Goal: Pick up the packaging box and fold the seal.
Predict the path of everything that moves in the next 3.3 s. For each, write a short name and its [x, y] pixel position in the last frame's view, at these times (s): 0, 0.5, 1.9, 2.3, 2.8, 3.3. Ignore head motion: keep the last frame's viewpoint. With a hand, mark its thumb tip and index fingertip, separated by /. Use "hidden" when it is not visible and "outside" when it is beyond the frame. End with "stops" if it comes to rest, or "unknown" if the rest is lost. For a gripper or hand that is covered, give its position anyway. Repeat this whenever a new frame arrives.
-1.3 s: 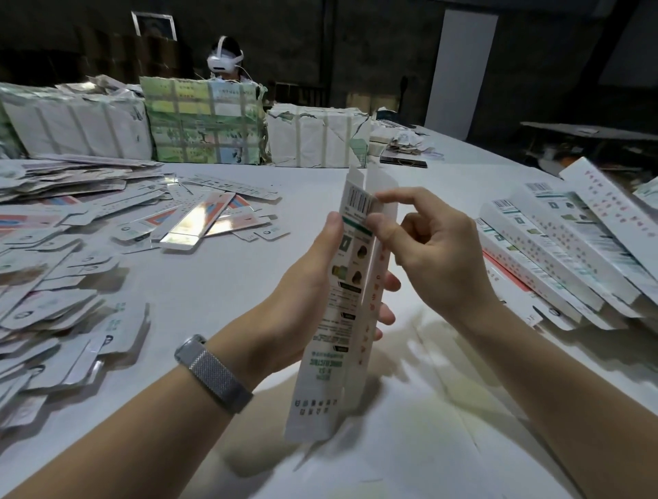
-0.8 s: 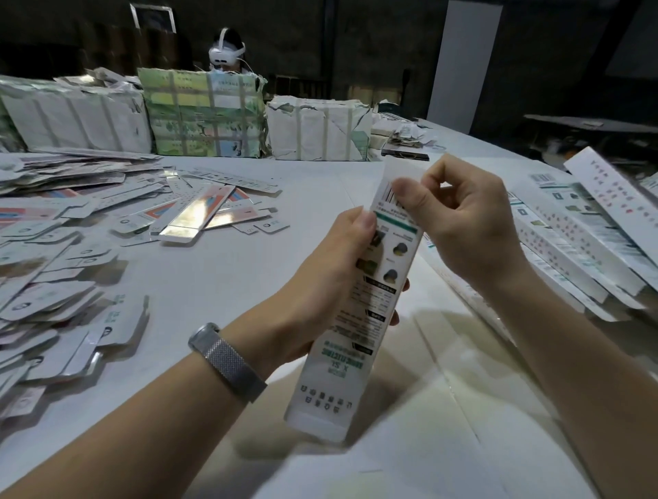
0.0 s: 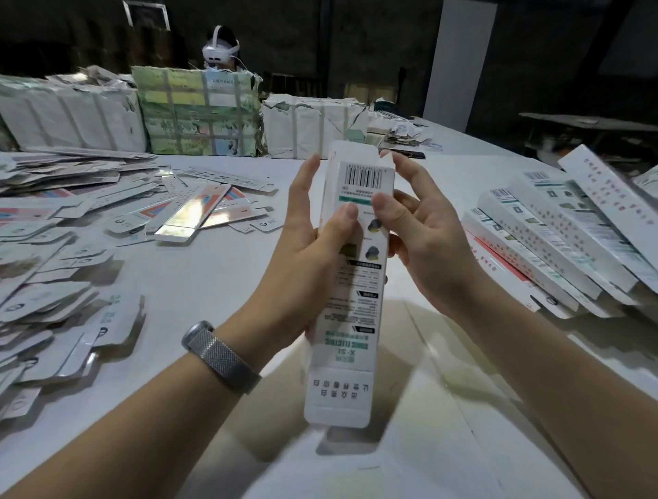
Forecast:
long white toothbrush packaging box: [351, 286] [346, 297] [366, 320] [369, 321] [356, 322] [349, 311]
left hand: [353, 209]/[323, 147] [341, 206]/[342, 169] [365, 225]/[368, 194] [373, 231]/[368, 178] [363, 226]/[374, 189] [350, 213]/[357, 187]
right hand: [374, 194]/[381, 151] [369, 203]/[356, 186] [382, 203]/[375, 206] [393, 192]/[383, 206] [396, 193]/[385, 211] [387, 190]/[362, 189]

